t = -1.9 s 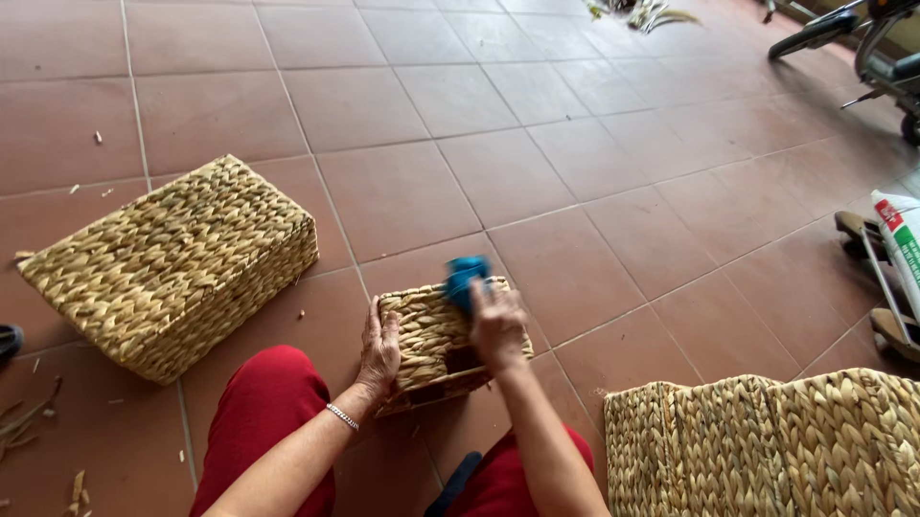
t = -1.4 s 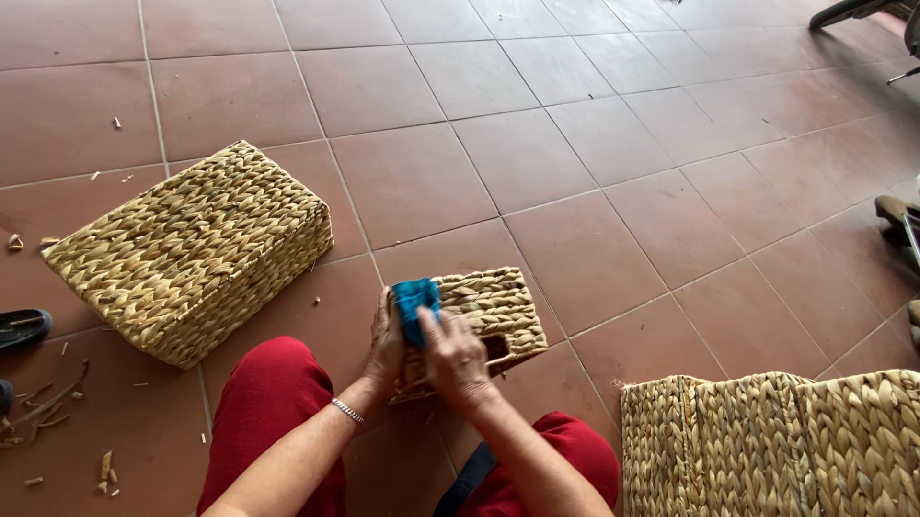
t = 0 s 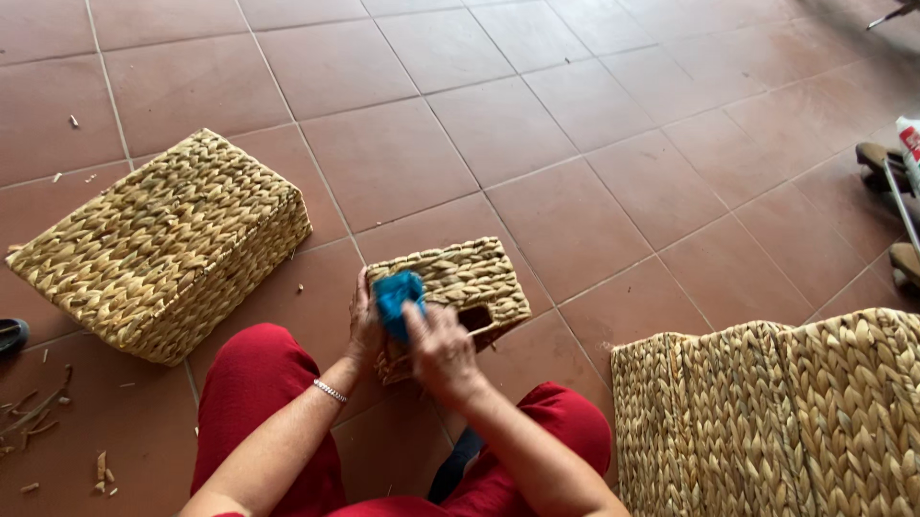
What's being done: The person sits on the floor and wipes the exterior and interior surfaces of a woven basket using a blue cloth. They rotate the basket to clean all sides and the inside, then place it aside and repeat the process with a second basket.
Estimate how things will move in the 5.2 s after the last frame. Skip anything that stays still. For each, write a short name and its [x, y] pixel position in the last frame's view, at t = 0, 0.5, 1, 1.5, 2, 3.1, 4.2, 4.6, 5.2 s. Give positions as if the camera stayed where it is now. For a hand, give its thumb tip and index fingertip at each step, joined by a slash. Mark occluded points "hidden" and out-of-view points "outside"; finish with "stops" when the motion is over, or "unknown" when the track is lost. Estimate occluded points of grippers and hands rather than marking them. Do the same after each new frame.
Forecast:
blue cloth: [398, 300] [426, 274] [521, 246] [451, 259] [380, 287] [386, 251] [514, 238] [406, 299] [389, 304]
left hand: [376, 275]/[370, 255] [378, 279]/[369, 260] [383, 281]/[366, 261] [382, 279]/[369, 260] [372, 273]/[368, 254] [368, 279]/[374, 266] [389, 290]/[367, 260] stops
right hand: [426, 332]/[411, 301] [442, 309]/[434, 280] [511, 264]/[532, 239] [471, 289]/[469, 257] [401, 321]/[390, 289] [402, 282]/[391, 249] [506, 261]/[524, 232] [434, 334]/[422, 304] [412, 341]/[400, 309]

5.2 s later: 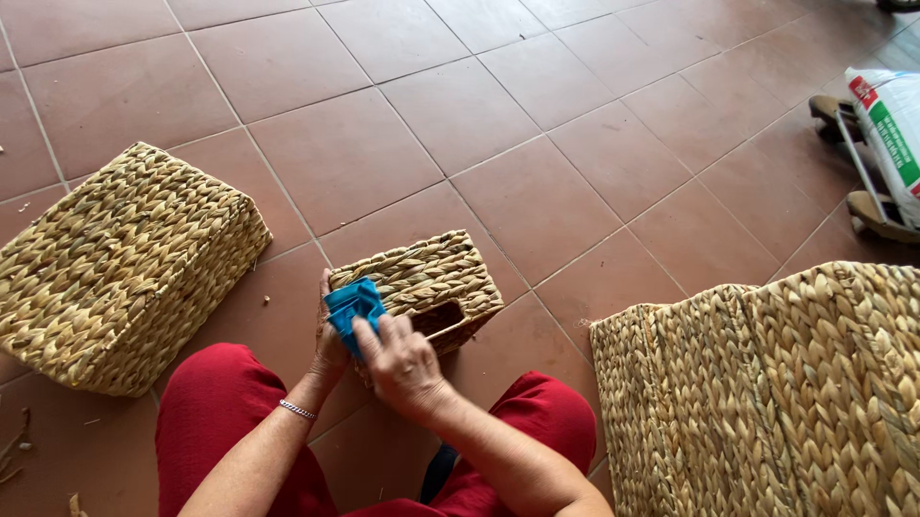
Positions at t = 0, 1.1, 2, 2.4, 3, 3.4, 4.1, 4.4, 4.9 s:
small woven basket: [417, 297] [413, 300] [325, 323] [320, 317] [385, 311] [400, 310] stops
blue cloth: [354, 310] [498, 238] [448, 338] [443, 332] [470, 273] [363, 296] [388, 269] [453, 253] [452, 257]
left hand: [355, 295]/[327, 263] [347, 298]/[323, 267] [235, 296]/[204, 274] [235, 286]/[204, 267] [324, 305]/[293, 293] stops
right hand: [382, 346]/[366, 315] [493, 248]/[510, 228] [439, 321]/[453, 311] [431, 308]/[445, 305] [453, 289]/[474, 266] [395, 319]/[381, 292] [409, 287]/[398, 266] [452, 275]/[462, 241] [462, 275]/[461, 246]

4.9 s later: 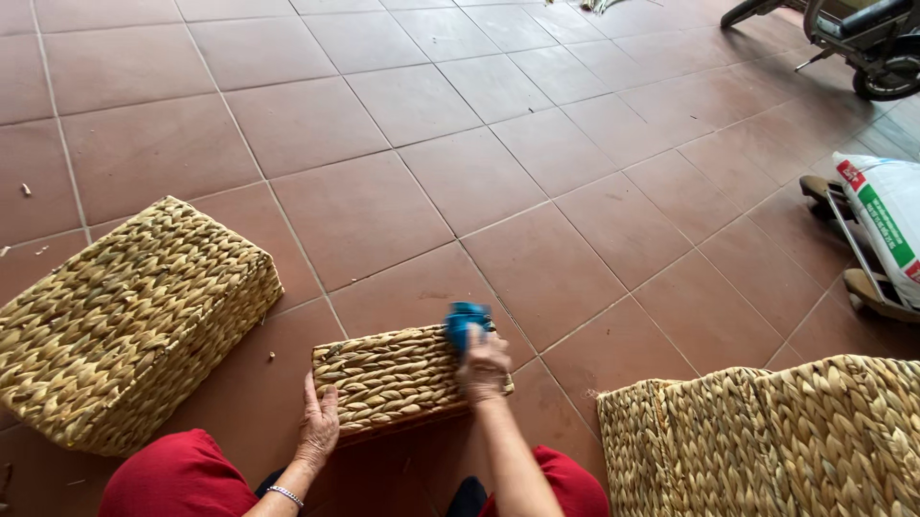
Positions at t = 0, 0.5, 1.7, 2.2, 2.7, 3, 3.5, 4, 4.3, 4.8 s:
small woven basket: [407, 379] [415, 370] [408, 374] [404, 375] [409, 371] [404, 374] [407, 373] [405, 375] [411, 404] [412, 425]
blue cloth: [466, 325] [342, 385] [466, 364] [499, 365] [363, 405] [511, 373] [396, 395] [517, 324] [468, 332] [488, 368]
left hand: [336, 374]/[308, 349] [327, 379]/[311, 349] [329, 376]/[306, 354] [333, 373]/[309, 353] [325, 373]/[307, 354] [329, 373]/[307, 354] [325, 377]/[307, 359] [361, 394]/[314, 366] [366, 429]/[320, 390] [371, 483]/[322, 439]
right hand: [475, 344]/[475, 315] [366, 416]/[354, 386] [459, 391]/[475, 360] [489, 384]/[508, 361] [382, 435]/[376, 402] [498, 382]/[526, 364] [413, 424]/[410, 391] [506, 337]/[529, 317] [456, 355]/[473, 325] [499, 394]/[495, 368]

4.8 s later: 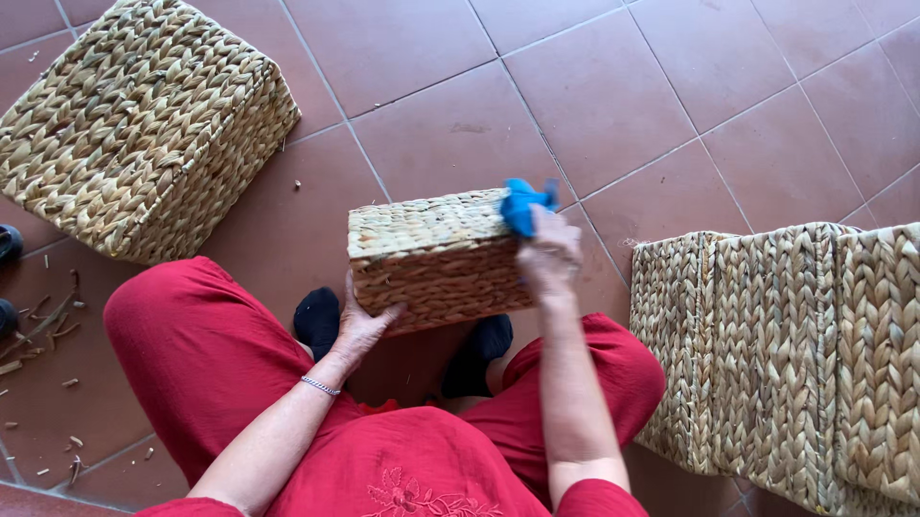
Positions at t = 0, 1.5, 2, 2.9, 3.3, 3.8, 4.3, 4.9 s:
small woven basket: [443, 258] [415, 206] [383, 171] [431, 255] [439, 248] [438, 249] [436, 252] [445, 244]
blue cloth: [526, 205] [572, 216] [642, 204] [585, 224] [353, 254] [499, 184] [496, 164] [344, 209]
left hand: [404, 306]/[355, 265] [285, 221]/[291, 184] [181, 257]/[229, 195] [335, 276]/[301, 234] [392, 331]/[334, 262] [394, 328]/[348, 271] stops
right hand: [536, 234]/[535, 206] [584, 212]/[582, 197] [645, 241]/[665, 216] [567, 259]/[604, 220] [380, 299]/[377, 255] [496, 211]/[509, 192] [511, 185]/[513, 168] [368, 239]/[360, 203]

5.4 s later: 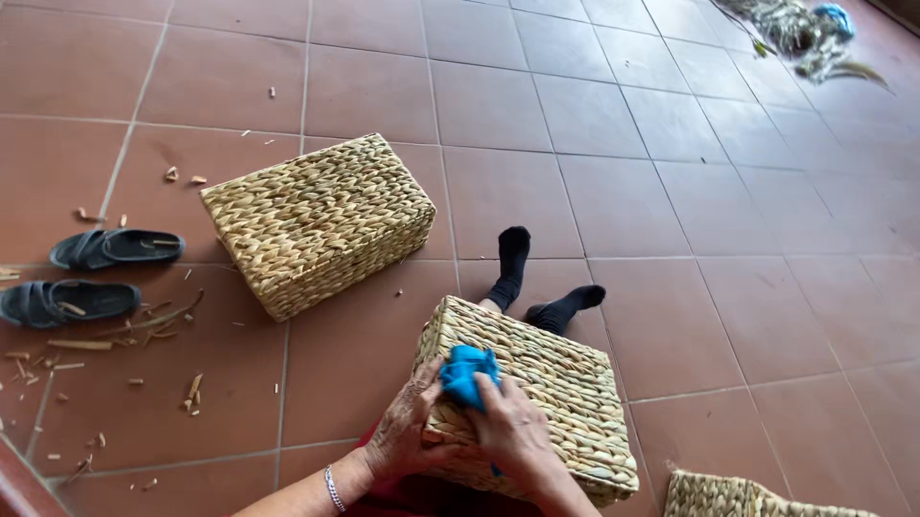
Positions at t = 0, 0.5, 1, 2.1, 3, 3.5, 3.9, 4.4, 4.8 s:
small woven basket: [529, 399] [496, 367] [495, 377] [512, 394] [518, 397] [511, 389] [524, 386] [521, 393] [515, 408]
blue cloth: [467, 373] [563, 341] [593, 335] [552, 381] [482, 377] [634, 429] [447, 382] [634, 458] [419, 431]
left hand: [459, 446]/[442, 377] [464, 430]/[448, 368] [462, 432]/[447, 371] [463, 439]/[442, 366] [458, 429]/[437, 360] [464, 430]/[453, 366] [453, 429]/[447, 359] [450, 441]/[450, 380] [430, 459]/[431, 394]
right hand: [480, 413]/[485, 379] [551, 352]/[571, 340] [581, 343]/[600, 338] [543, 404]/[560, 396] [477, 409]/[494, 382] [612, 426]/[641, 409] [445, 427]/[463, 386] [614, 469]/[649, 459] [434, 482]/[433, 445]

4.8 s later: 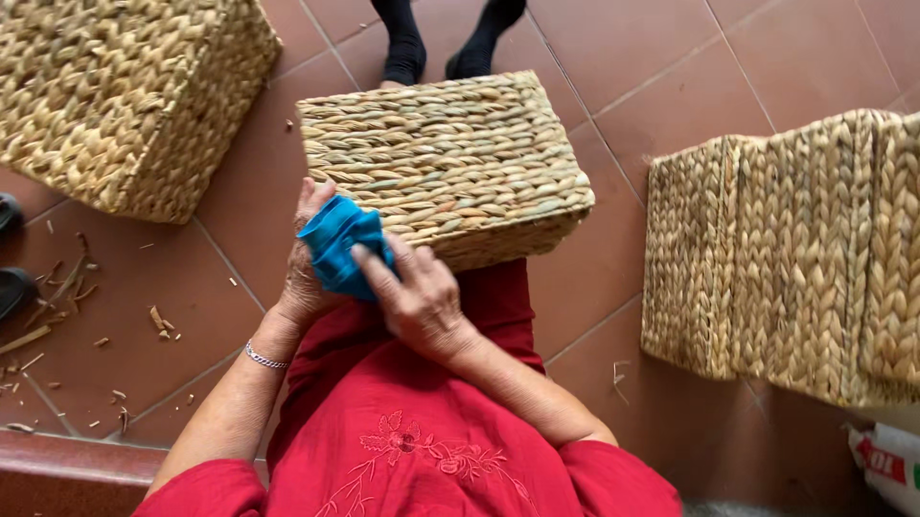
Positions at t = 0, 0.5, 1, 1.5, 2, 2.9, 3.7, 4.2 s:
small woven basket: [446, 169] [439, 169] [438, 156] [532, 122] [538, 131] [481, 153] [435, 155] [450, 139]
blue cloth: [344, 246] [643, 193] [606, 181] [683, 199] [507, 221] [460, 218] [503, 5] [455, 159]
left hand: [386, 262]/[342, 203] [321, 254]/[311, 191] [300, 194]/[304, 161] [382, 173]/[389, 137] [430, 147]/[434, 122] [464, 257]/[450, 190] [436, 218]/[424, 164] [433, 220]/[422, 167]
right hand: [389, 281]/[363, 251] [638, 198]/[659, 178] [598, 196]/[606, 169] [658, 254]/[710, 193] [499, 270]/[523, 209] [458, 251]/[474, 208] [492, 51]/outside [480, 197]/[472, 155]

